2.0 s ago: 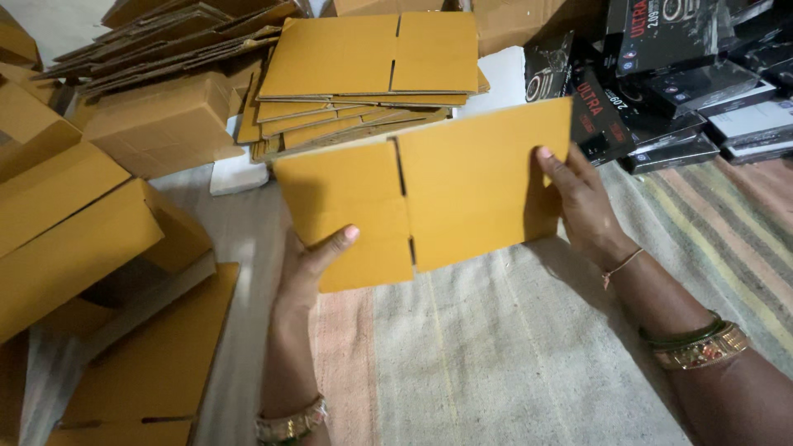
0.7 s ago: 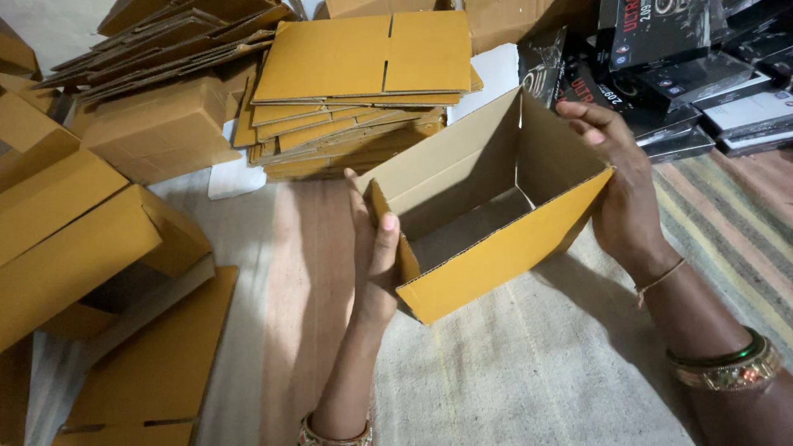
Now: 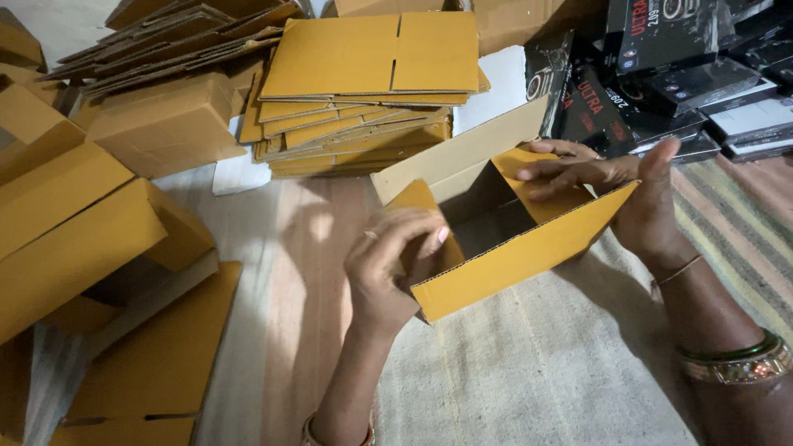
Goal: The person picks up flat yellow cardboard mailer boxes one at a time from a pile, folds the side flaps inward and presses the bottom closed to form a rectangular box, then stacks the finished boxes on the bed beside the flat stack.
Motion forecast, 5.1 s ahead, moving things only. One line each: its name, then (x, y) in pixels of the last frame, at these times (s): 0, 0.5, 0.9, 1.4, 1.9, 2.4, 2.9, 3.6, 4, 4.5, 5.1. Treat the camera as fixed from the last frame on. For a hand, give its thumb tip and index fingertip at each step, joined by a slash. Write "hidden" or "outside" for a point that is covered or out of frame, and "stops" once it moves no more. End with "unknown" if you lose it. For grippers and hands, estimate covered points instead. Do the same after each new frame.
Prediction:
left hand: (461, 241)/(442, 213) (440, 258)/(441, 259) (419, 235)/(434, 220) (436, 226)/(411, 183) (403, 215)/(405, 191) (420, 225)/(427, 209) (462, 251)/(443, 224) (512, 271)/(448, 205) (530, 290)/(474, 220) (518, 288)/(434, 208) (529, 295)/(471, 210)
right hand: (677, 156)/(537, 198) (600, 165)/(550, 185) (584, 155)/(547, 167) (557, 177)/(569, 73) (565, 138)/(546, 137) (553, 149)/(548, 152) (494, 215)/(492, 174) (526, 201)/(528, 160) (497, 234)/(498, 210) (492, 244)/(481, 191) (497, 245)/(482, 190)

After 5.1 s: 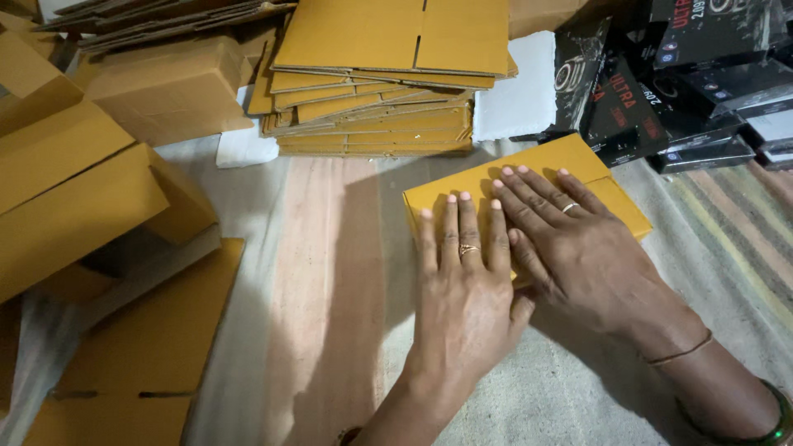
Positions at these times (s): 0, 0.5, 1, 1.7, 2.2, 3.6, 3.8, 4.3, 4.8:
small yellow cardboard box: (520, 216) (520, 218) (518, 217) (517, 218) (521, 217) (504, 227) stops
left hand: (540, 293)/(488, 201) (538, 307)/(454, 186) (561, 311)/(475, 191) (454, 217)/(433, 187) (432, 214)/(425, 222) (441, 349)/(455, 283) (454, 293)/(442, 270) (417, 236)/(420, 242) (426, 255)/(385, 172)
right hand: (513, 240)/(501, 182) (556, 202)/(558, 146) (515, 238)/(493, 182) (584, 166)/(569, 144) (590, 166)/(594, 150) (614, 238)/(566, 214) (614, 237)/(570, 227) (588, 187)/(571, 191) (561, 211)/(561, 126)

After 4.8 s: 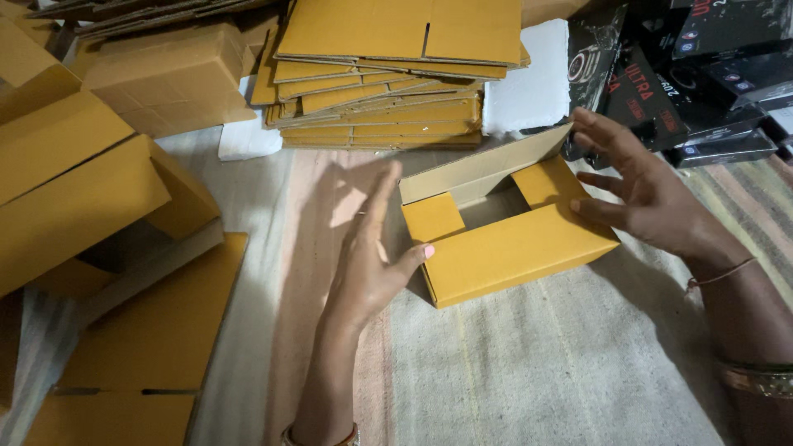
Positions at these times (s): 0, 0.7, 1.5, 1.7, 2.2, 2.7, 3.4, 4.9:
small yellow cardboard box: (508, 223) (504, 228) (504, 228) (495, 227) (501, 230) (504, 229) (502, 228) (485, 236)
left hand: (432, 250)/(391, 165) (437, 249)/(437, 241) (496, 202)/(463, 162) (504, 201)/(471, 160) (446, 200)/(420, 178) (483, 215)/(453, 174) (452, 196)/(397, 168) (454, 245)/(413, 215)
right hand: (571, 206)/(572, 118) (559, 198)/(558, 176) (502, 202)/(491, 162) (517, 184)/(514, 154) (533, 168)/(539, 132) (486, 216)/(475, 173) (530, 174)/(529, 133) (528, 179)/(555, 208)

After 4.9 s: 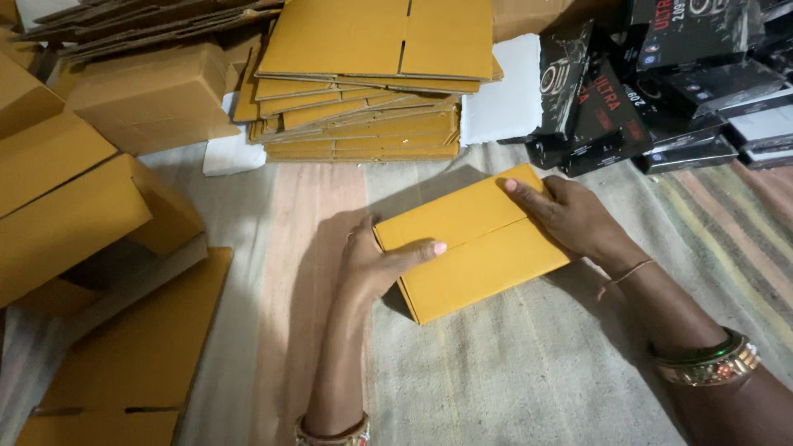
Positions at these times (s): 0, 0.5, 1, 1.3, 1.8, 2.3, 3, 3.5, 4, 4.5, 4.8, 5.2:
small yellow cardboard box: (471, 243) (482, 244) (477, 224) (470, 220) (456, 219) (450, 224) (458, 209) (481, 216) stops
left hand: (439, 253)/(400, 224) (436, 286)/(412, 224) (419, 259)/(366, 187) (420, 251)/(353, 180) (530, 264)/(483, 143) (540, 252)/(495, 144) (442, 218)/(349, 174) (445, 229)/(436, 205) (444, 233)/(430, 210) (433, 233)/(425, 209) (432, 232)/(421, 211) (440, 232)/(423, 208)
right hand: (510, 187)/(538, 214) (528, 173)/(521, 186) (544, 153)/(516, 142) (540, 149)/(513, 146) (524, 150)/(511, 146) (511, 153)/(499, 143) (514, 145)/(500, 140) (530, 162)/(530, 123) (493, 203)/(479, 157) (463, 233)/(441, 189) (477, 209)/(461, 168) (509, 186)/(497, 146)

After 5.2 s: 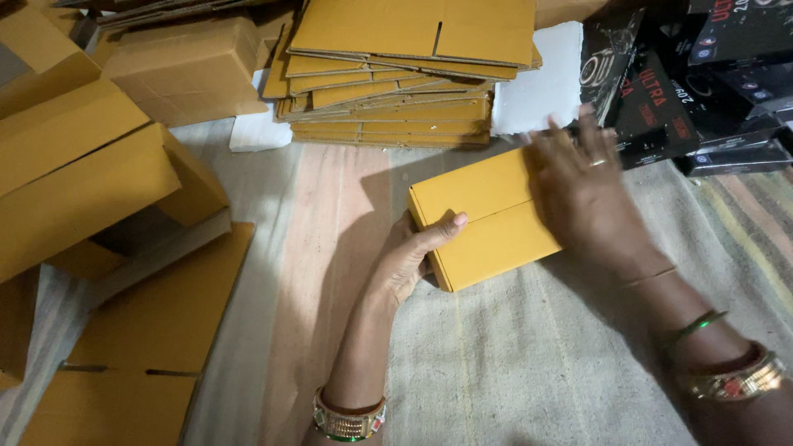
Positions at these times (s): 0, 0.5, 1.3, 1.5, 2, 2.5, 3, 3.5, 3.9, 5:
small yellow cardboard box: (511, 211) (507, 211) (508, 211) (508, 208) (511, 210) (556, 202) (553, 207) (551, 228) (531, 220) (545, 228)
left hand: (466, 223)/(448, 198) (459, 225)/(437, 201) (460, 223)/(439, 196) (462, 224)/(444, 199) (468, 224)/(447, 189) (517, 269)/(489, 194) (522, 267)/(488, 200) (486, 260)/(521, 221) (476, 260)/(496, 204) (468, 266)/(492, 218)
right hand: (542, 180)/(532, 137) (520, 188)/(508, 149) (517, 194)/(501, 155) (569, 160)/(561, 122) (502, 218)/(471, 175) (512, 229)/(492, 191) (622, 127)/(595, 135) (563, 198)/(538, 205) (580, 167)/(566, 177) (555, 200)/(537, 193)

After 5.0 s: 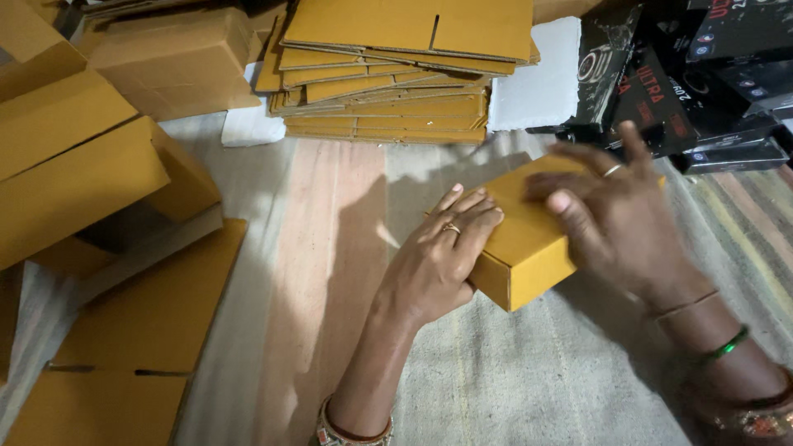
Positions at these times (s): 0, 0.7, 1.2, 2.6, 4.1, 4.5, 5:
small yellow cardboard box: (543, 225) (507, 187) (491, 179) (502, 183) (506, 189) (498, 191) (501, 184)
left hand: (465, 264)/(489, 215) (466, 228)/(441, 175) (522, 250)/(487, 125) (488, 239)/(443, 132) (454, 199)/(454, 183) (448, 202)/(443, 185) (449, 193)/(444, 179)
right hand: (554, 197)/(535, 190) (623, 142)/(593, 97) (585, 111)/(558, 100) (594, 101)/(570, 97) (459, 243)/(446, 177) (532, 169)/(537, 115) (488, 204)/(489, 143)

